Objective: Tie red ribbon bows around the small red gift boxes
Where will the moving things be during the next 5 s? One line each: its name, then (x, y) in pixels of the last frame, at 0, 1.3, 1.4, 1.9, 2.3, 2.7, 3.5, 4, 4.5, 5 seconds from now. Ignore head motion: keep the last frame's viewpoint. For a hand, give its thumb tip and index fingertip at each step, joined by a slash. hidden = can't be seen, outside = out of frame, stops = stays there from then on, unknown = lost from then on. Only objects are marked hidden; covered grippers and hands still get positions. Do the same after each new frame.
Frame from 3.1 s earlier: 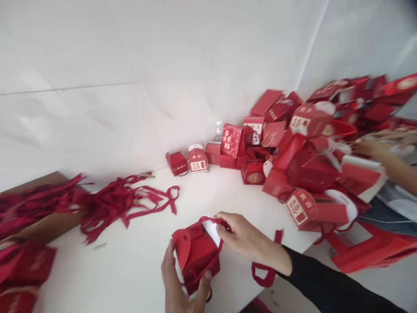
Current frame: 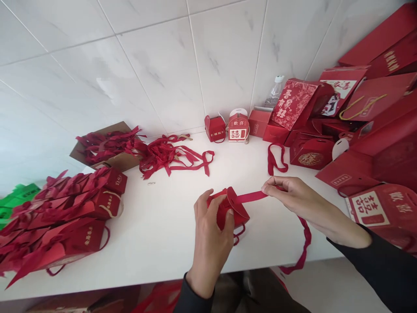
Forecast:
long red ribbon: (277, 193) (278, 204) (287, 230) (266, 242) (261, 243) (238, 217) (234, 205) (242, 209) (249, 201) (246, 198)
left hand: (225, 211)/(227, 197) (224, 204)/(228, 207) (221, 203)/(225, 206) (221, 215)/(210, 197) (216, 214)/(212, 203) (203, 208)/(207, 214) (193, 200)/(195, 203) (179, 238)/(165, 252) (216, 211)/(217, 224) (212, 211)/(217, 223)
right hand: (259, 190)/(264, 196) (249, 187)/(253, 195) (244, 188)/(241, 188) (227, 203)/(228, 208) (220, 205)/(220, 212) (224, 210)/(215, 198) (234, 207)/(225, 191) (256, 219)/(254, 194) (262, 207)/(260, 210) (264, 187)/(263, 182)

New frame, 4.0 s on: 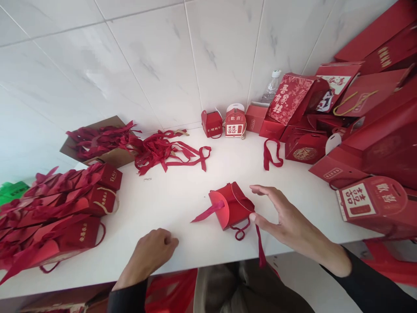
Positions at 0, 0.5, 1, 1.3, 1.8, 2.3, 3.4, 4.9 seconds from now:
small red gift box: (230, 206) (230, 206) (230, 206) (235, 203) (238, 202) (238, 202) (242, 209) (239, 211)
long red ribbon: (238, 203) (245, 195) (243, 193) (233, 196) (229, 198) (239, 188) (234, 191) (240, 202)
left hand: (176, 232)/(163, 246) (213, 206)/(214, 218) (209, 206)/(214, 217) (212, 201)/(217, 209) (187, 200)/(201, 196) (215, 184)/(224, 188) (243, 210)/(240, 197) (208, 200)/(213, 201)
right hand: (252, 213)/(250, 189) (258, 200)/(256, 204) (260, 182)/(259, 176) (256, 183)/(256, 178) (256, 180)/(251, 177) (258, 173)/(250, 169) (257, 199)/(255, 204) (265, 182)/(258, 186)

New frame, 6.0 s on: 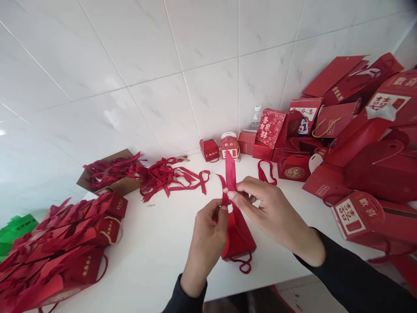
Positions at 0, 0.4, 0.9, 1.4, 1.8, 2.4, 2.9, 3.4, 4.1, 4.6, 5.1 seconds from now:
long red ribbon: (229, 190) (216, 204) (228, 226) (228, 226) (229, 223) (231, 224) (231, 224) (236, 228) (230, 213) (232, 219) (236, 222)
left hand: (229, 206)/(231, 217) (225, 200)/(234, 219) (226, 216)/(234, 207) (198, 235)/(204, 245) (217, 226)/(220, 223) (222, 227)/(224, 228) (222, 226)/(227, 237) (221, 225)/(230, 231) (230, 215)/(233, 225) (234, 223)/(234, 224) (230, 223)/(228, 220)
right hand: (231, 194)/(236, 205) (234, 202)/(230, 206) (229, 209)/(227, 216) (257, 202)/(263, 211) (255, 194)/(253, 205) (258, 216)/(258, 233) (247, 198)/(251, 203) (251, 200)/(256, 209) (235, 210)/(229, 208) (242, 220)/(236, 213) (253, 223)/(248, 222)

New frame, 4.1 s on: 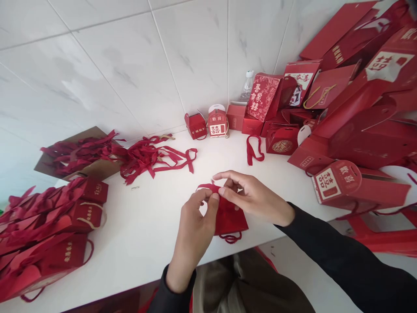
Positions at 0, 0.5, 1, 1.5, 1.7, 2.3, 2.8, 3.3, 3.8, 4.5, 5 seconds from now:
long red ribbon: (215, 190) (217, 197) (222, 199) (221, 203) (222, 200) (222, 199) (224, 202) (225, 212) (226, 213) (232, 213) (232, 220)
left hand: (215, 192)/(218, 202) (219, 200)/(219, 201) (216, 200)/(213, 197) (225, 202)/(224, 205) (222, 205)/(222, 196) (219, 202)/(224, 199) (221, 201)/(226, 201) (235, 213)/(243, 209) (241, 210)/(241, 217) (235, 201)/(243, 213) (233, 210)/(241, 208)
right hand: (220, 188)/(215, 185) (228, 196)/(222, 190) (238, 199)/(234, 197) (225, 195)/(220, 200) (228, 193)/(225, 198) (230, 193)/(225, 195) (244, 199)/(244, 205) (229, 203)/(225, 206) (228, 202)/(227, 206) (235, 199)/(232, 202) (238, 219)/(236, 219)

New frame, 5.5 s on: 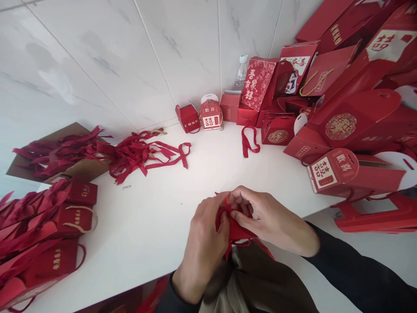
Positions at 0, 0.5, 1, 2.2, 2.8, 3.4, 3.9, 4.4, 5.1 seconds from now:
small red gift box: (233, 219) (233, 219) (233, 219) (233, 219) (231, 217) (230, 218) (232, 223) (236, 224) (238, 229)
long red ribbon: (227, 213) (228, 213) (228, 218) (227, 218) (218, 221) (226, 219) (229, 214) (235, 221) (236, 226)
left hand: (220, 213)/(230, 195) (219, 213)/(224, 198) (216, 212)/(212, 208) (207, 223)/(207, 230) (213, 231)/(213, 230) (212, 231)/(214, 232) (224, 217)/(224, 212) (230, 240)/(224, 237) (223, 251)/(231, 251)
right hand: (235, 213)/(229, 210) (230, 206)/(228, 213) (235, 206)/(236, 211) (252, 203)/(254, 210) (223, 208)/(223, 201) (236, 219)/(234, 224) (250, 231)/(244, 235) (229, 198)/(228, 199) (230, 196)/(237, 202)

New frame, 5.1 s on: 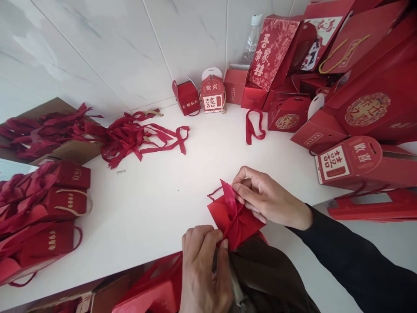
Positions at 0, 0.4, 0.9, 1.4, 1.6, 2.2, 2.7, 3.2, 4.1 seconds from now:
small red gift box: (236, 219) (234, 218) (226, 210) (225, 212) (225, 213) (223, 212) (225, 215) stops
long red ribbon: (234, 216) (232, 215) (226, 210) (224, 209) (224, 209) (223, 208) (220, 208) (220, 207) (214, 199)
left hand: (219, 241)/(227, 241) (233, 244)/(195, 208) (229, 238)/(193, 203) (216, 195)/(217, 200) (216, 193)/(215, 201) (209, 191)/(210, 196) (200, 205)/(202, 198) (202, 192)/(202, 201) (200, 190)/(209, 196)
right hand: (229, 186)/(236, 192) (255, 179)/(246, 177) (240, 225)/(235, 229) (235, 231)/(232, 232) (237, 233)/(238, 240) (254, 239)/(256, 244) (226, 212)/(228, 211) (235, 235)/(230, 223) (226, 208)/(220, 195)

